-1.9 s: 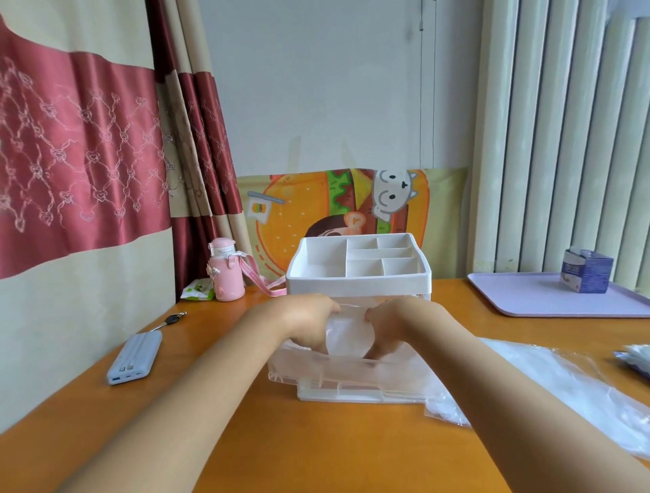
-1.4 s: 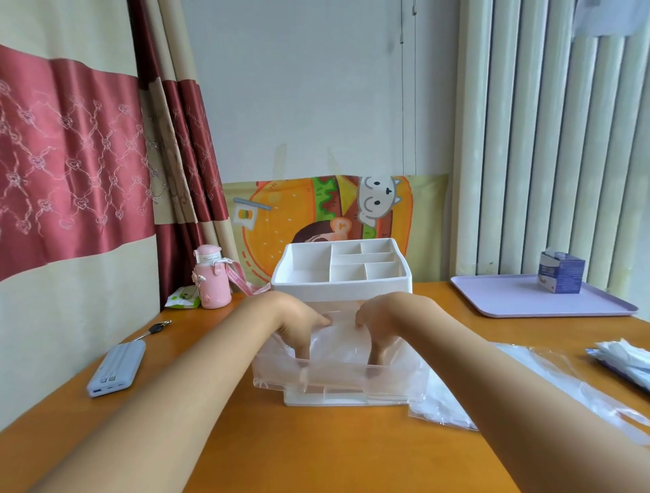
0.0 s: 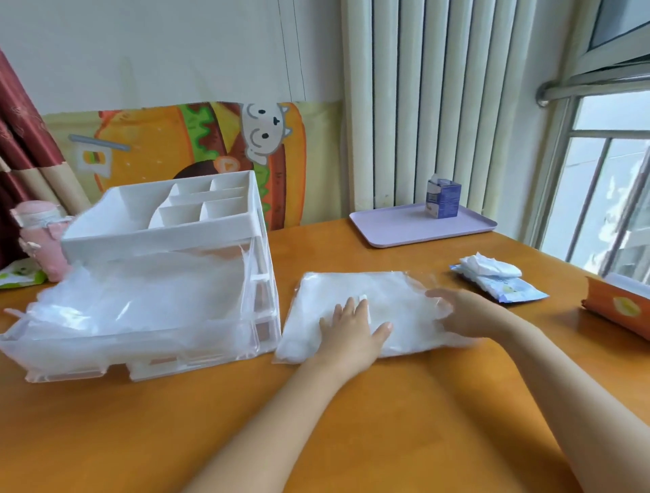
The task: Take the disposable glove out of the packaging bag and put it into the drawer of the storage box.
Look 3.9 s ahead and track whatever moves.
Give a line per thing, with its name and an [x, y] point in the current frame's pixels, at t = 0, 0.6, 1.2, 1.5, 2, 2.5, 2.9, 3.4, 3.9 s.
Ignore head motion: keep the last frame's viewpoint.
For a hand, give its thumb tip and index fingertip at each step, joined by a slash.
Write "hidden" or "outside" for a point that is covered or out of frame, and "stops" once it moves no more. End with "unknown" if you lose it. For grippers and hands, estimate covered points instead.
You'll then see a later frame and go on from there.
clear disposable plastic glove: hidden [426, 300] [419, 289] [432, 262] [446, 328] [374, 353] [243, 193] [143, 235] [63, 308]
left hand: [387, 321]/[363, 295] [383, 320]/[360, 295] [381, 315]/[359, 296] [423, 278]/[394, 241] [464, 287]/[422, 245] [403, 286]/[414, 302] [180, 159]/[209, 154] [82, 187]/[50, 185] [65, 249]/[110, 233]
right hand: [434, 319]/[423, 293] [401, 303]/[411, 287] [428, 253]/[419, 262] [435, 231]/[421, 237] [435, 244]/[415, 256] [445, 223]/[398, 259] [414, 212]/[285, 264] [183, 175]/[145, 127] [86, 201]/outside

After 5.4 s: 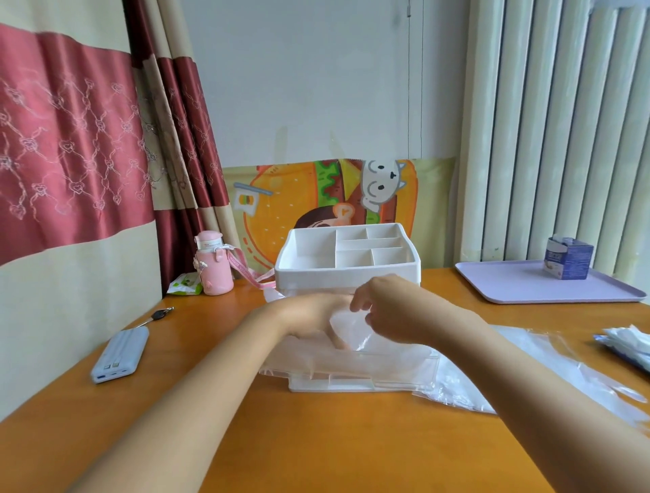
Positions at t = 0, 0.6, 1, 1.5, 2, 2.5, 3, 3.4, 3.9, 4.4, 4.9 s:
clear disposable plastic glove: hidden hidden hidden hidden hidden hidden [593, 379] [626, 338] [621, 348] [567, 359] [505, 407]
left hand: [351, 348]/[368, 305] [305, 341]/[327, 297] [313, 342]/[334, 299] [327, 307]/[320, 279] [563, 375]/[544, 396] [537, 376]/[500, 345] [530, 377]/[491, 347] [544, 314]/[537, 339] [562, 333]/[561, 332] [547, 311]/[557, 318] [509, 349]/[487, 352]
right hand: [372, 311]/[348, 306] [377, 359]/[372, 319] [378, 355]/[373, 312] [394, 315]/[386, 291] [565, 317]/[594, 340] [586, 369]/[580, 367] [599, 360]/[627, 357] [643, 285]/[597, 290] outside/[611, 294] outside/[602, 291] [491, 280]/[500, 293]

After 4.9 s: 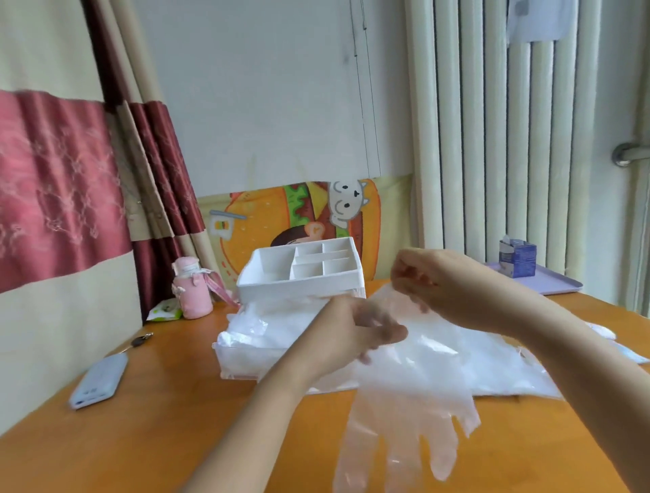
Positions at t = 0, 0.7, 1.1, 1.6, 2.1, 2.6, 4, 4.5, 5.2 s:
clear disposable plastic glove: [406, 376] [291, 304] [287, 328] [278, 334] [276, 338] [279, 338] [300, 334] hidden hidden
left hand: [409, 329]/[395, 335] [258, 272]/[249, 277] [262, 305]/[243, 302] [271, 302]/[246, 300] [274, 302]/[244, 303] [273, 312]/[271, 313] [286, 330]/[288, 314] [483, 345]/[463, 355] [465, 362]/[444, 341]
right hand: [392, 275]/[400, 285] [340, 266]/[347, 292] [336, 296]/[354, 299] [306, 307]/[268, 325] [302, 315]/[276, 309] [272, 345]/[284, 317] [318, 287]/[325, 281] [463, 311]/[483, 317] [486, 342]/[501, 353]

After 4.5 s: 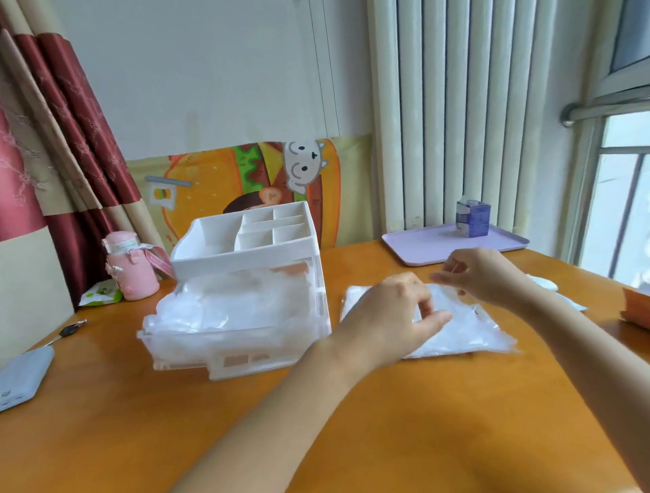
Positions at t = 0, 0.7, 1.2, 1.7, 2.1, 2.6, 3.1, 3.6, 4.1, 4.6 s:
clear disposable plastic glove: hidden hidden hidden hidden [459, 300] [466, 272] [444, 321] [298, 351] [234, 280] [249, 299]
left hand: [448, 312]/[427, 324] [427, 327]/[407, 306] [421, 324]/[401, 308] [422, 329]/[408, 317] [424, 316]/[410, 321] [447, 281]/[416, 269] [425, 269]/[422, 280] [298, 283]/[287, 299] [202, 275]/[197, 299] [218, 294]/[191, 292]
right hand: [428, 277]/[446, 282] [448, 306]/[462, 315] [466, 291]/[469, 300] [452, 288]/[464, 305] [454, 260]/[454, 266] [485, 219]/[475, 226] [503, 232]/[459, 232] [291, 284]/[295, 254] [255, 205]/[246, 214] [278, 250]/[281, 241]

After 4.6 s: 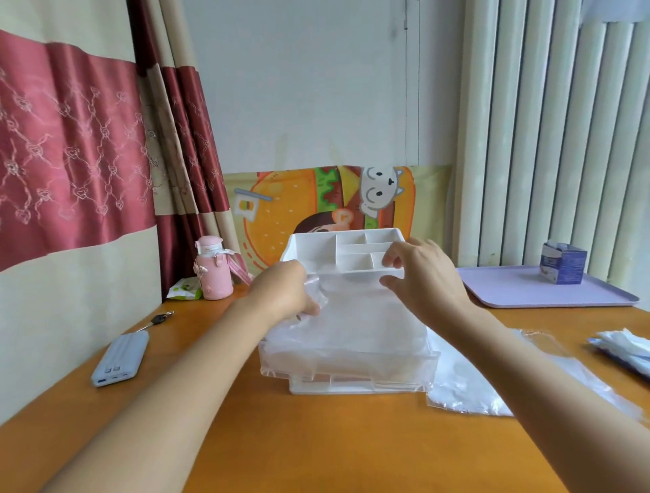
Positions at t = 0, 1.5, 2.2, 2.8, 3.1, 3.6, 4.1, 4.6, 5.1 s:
clear disposable plastic glove: hidden hidden hidden hidden hidden [575, 381] [590, 308] [587, 346] [529, 386]
clear plastic storage drawer: [348, 356] [353, 352] [345, 339] stops
left hand: [316, 310]/[296, 305] [357, 360]/[349, 366] [367, 318]/[345, 318] [561, 356]/[534, 377] [518, 374]/[486, 355] [505, 373]/[471, 348] [501, 364]/[470, 347] [568, 319]/[567, 320] [565, 341]/[548, 330]
right hand: [381, 275]/[385, 267] [386, 300]/[388, 259] [396, 285]/[396, 262] [525, 328]/[538, 344] [560, 363]/[576, 376] [558, 366]/[563, 366] [624, 299]/[605, 294] [605, 313]/[573, 307] [578, 341]/[535, 339]

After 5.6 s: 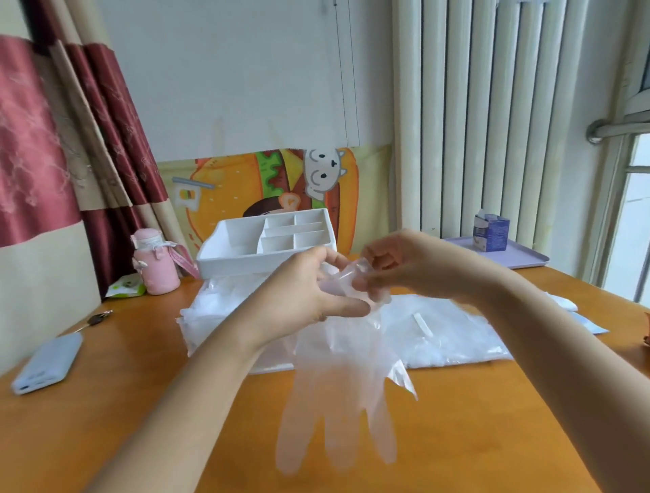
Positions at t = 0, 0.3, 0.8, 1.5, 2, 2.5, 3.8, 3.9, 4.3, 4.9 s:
clear disposable plastic glove: [340, 366] [283, 254] [269, 304] [248, 303] [262, 308] [270, 304] hidden hidden hidden hidden
left hand: [373, 303]/[355, 267] [248, 246]/[241, 251] [242, 292]/[231, 293] [243, 242]/[237, 249] [260, 286]/[251, 290] [261, 317]/[263, 296] [455, 341]/[450, 333] [451, 341]/[439, 321] [446, 338]/[426, 319] [443, 337]/[426, 320]
right hand: [351, 285]/[364, 288] [339, 209]/[341, 218] [311, 265]/[338, 262] [272, 315]/[258, 291] [273, 297]/[256, 289] [274, 304]/[260, 281] [494, 308]/[489, 309] [503, 320]/[491, 313] [500, 337]/[491, 328] [498, 305]/[503, 313]

